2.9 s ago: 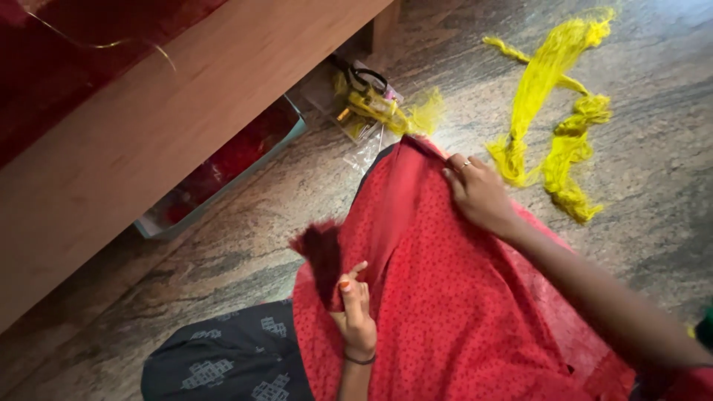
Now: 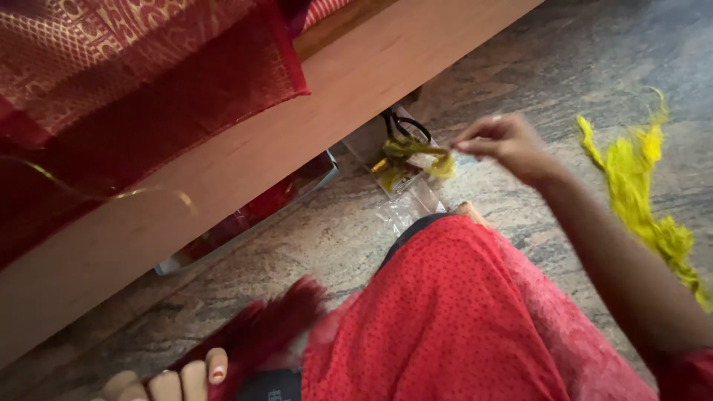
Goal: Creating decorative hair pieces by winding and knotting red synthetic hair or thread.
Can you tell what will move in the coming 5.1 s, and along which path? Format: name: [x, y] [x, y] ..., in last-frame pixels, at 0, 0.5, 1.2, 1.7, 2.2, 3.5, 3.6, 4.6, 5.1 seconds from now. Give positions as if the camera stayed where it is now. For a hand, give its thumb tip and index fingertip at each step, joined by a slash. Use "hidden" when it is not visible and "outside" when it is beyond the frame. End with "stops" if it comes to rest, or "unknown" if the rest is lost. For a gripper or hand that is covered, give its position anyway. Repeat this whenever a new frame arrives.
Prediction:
dark red thread bundle: hidden hidden outside outside outside [218, 330] [220, 330] [216, 343] [220, 336]
small yellow thread bundle with needle: [421, 154] [570, 130] [565, 193] [596, 216] stops
right hand: [463, 146]/[459, 147] [610, 90]/[605, 85] [572, 250]/[555, 240] [330, 324]/[321, 307] [312, 325]/[318, 305] [332, 274]/[323, 256] [332, 271]/[321, 251] [304, 291]/[302, 275] [300, 292]/[295, 277]

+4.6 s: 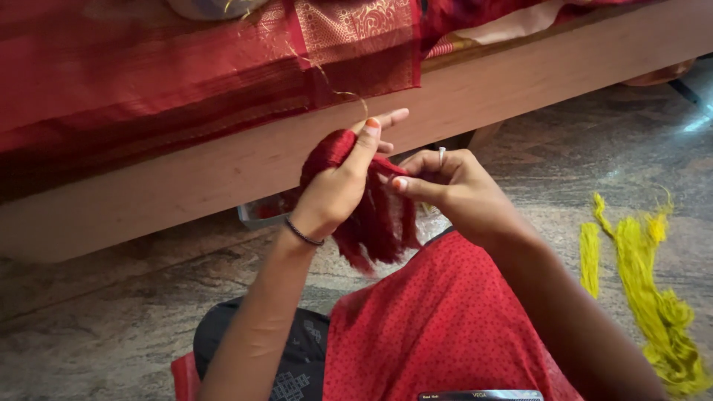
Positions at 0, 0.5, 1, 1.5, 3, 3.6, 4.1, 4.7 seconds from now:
dark red thread bundle: [348, 189] [345, 192] [341, 196] [344, 194] [354, 193] [355, 188] [379, 179] [314, 203]
thin red thread strand: [401, 178] [400, 173] [396, 179] [401, 170] [401, 253] [431, 232] [401, 193] [346, 218]
left hand: [371, 121]/[405, 117] [365, 121]/[399, 119] [358, 125]/[390, 123] [350, 124]/[384, 122] [359, 132]/[376, 134] [376, 131]/[404, 114] [405, 133]/[403, 121] [276, 171]/[283, 166]
right hand: [399, 184]/[395, 182] [399, 180]/[393, 179] [391, 191]/[392, 194] [402, 182]/[394, 185] [405, 304]/[370, 286] [469, 284]/[468, 282] [396, 211]/[385, 211] [421, 250]/[415, 251]

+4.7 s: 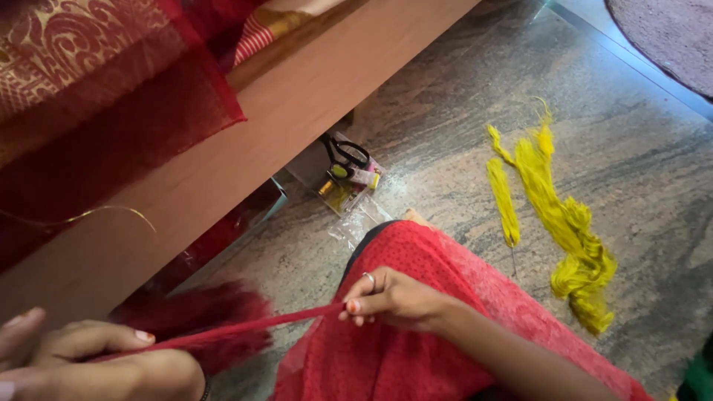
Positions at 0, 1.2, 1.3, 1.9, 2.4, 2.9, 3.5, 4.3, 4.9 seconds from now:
dark red thread bundle: [195, 323] outside outside outside outside outside outside outside outside
thin red thread strand: [245, 326] outside outside outside outside outside outside outside outside
left hand: [109, 327]/[120, 304] outside outside outside outside outside outside outside outside
right hand: [353, 307]/[347, 310] outside outside outside outside outside outside outside outside

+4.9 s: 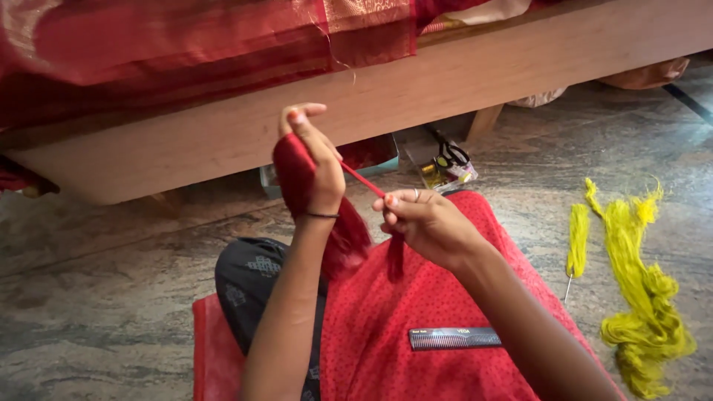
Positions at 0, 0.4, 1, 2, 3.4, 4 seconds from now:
dark red thread bundle: [312, 198] [293, 213] [333, 199] [328, 205] [467, 234] [432, 216]
thin red thread strand: [373, 189] [369, 209] [375, 203] [384, 233] hidden [491, 225]
left hand: [297, 109]/[324, 109] [266, 126]/[290, 129] [341, 127]/[354, 136] [335, 158]/[357, 164] [515, 196]/[534, 173] [472, 170]/[477, 143]
right hand: [392, 199]/[383, 205] [434, 244]/[426, 245] [381, 205]/[368, 196] [391, 234]/[395, 252] [514, 239]/[504, 222] [466, 232]/[455, 235]

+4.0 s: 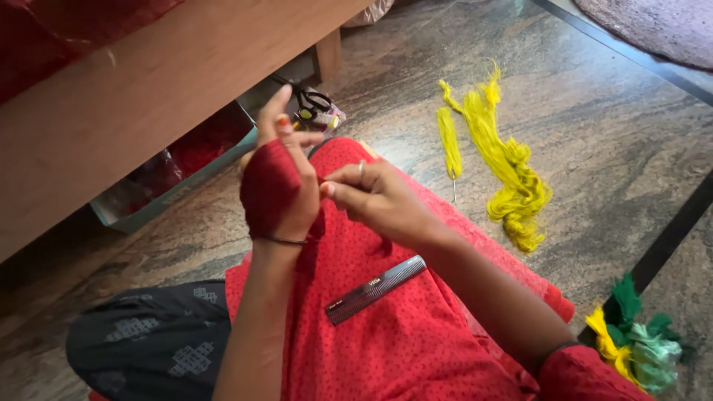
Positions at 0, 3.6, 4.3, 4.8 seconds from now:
dark red thread bundle: [273, 192] [156, 149] [60, 120] [98, 135]
small yellow thread bundle with needle: [449, 143] [470, 161] [400, 113] [400, 113]
thin red thread strand: [322, 184] [402, 63] stops
left hand: [290, 118]/[289, 80] [47, 133]/[140, 138] [47, 5]/[123, 0] [28, 8]/[106, 4]
right hand: [327, 189]/[319, 196] [464, 129]/[471, 121] [158, 102]/[156, 97] [118, 65]/[119, 73]

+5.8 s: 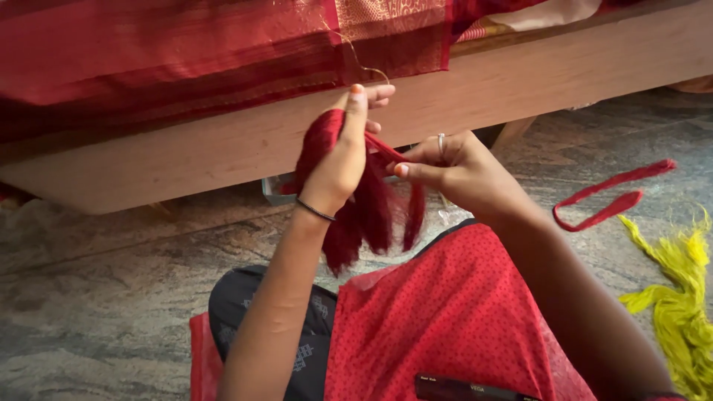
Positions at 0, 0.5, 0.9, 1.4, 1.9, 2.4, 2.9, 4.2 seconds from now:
dark red thread bundle: [343, 184] [338, 189] [335, 190] [340, 190] [341, 192] [343, 189] [338, 190] [324, 191]
thin red thread strand: [403, 165] [404, 169] [396, 157] [398, 161] [403, 166] [396, 162] [395, 164] [392, 194]
left hand: [354, 88]/[391, 90] [355, 99]/[385, 108] [348, 103]/[380, 111] [346, 101]/[379, 109] [356, 107]/[389, 122] [355, 102]/[389, 117] [343, 106]/[382, 122] [313, 118]/[336, 123]
right hand: [402, 172]/[394, 171] [385, 169]/[371, 148] [395, 161]/[391, 159] [385, 170]/[386, 167] [378, 171]/[373, 160] [387, 159]/[378, 152] [399, 173]/[388, 176] [430, 218]/[423, 221]

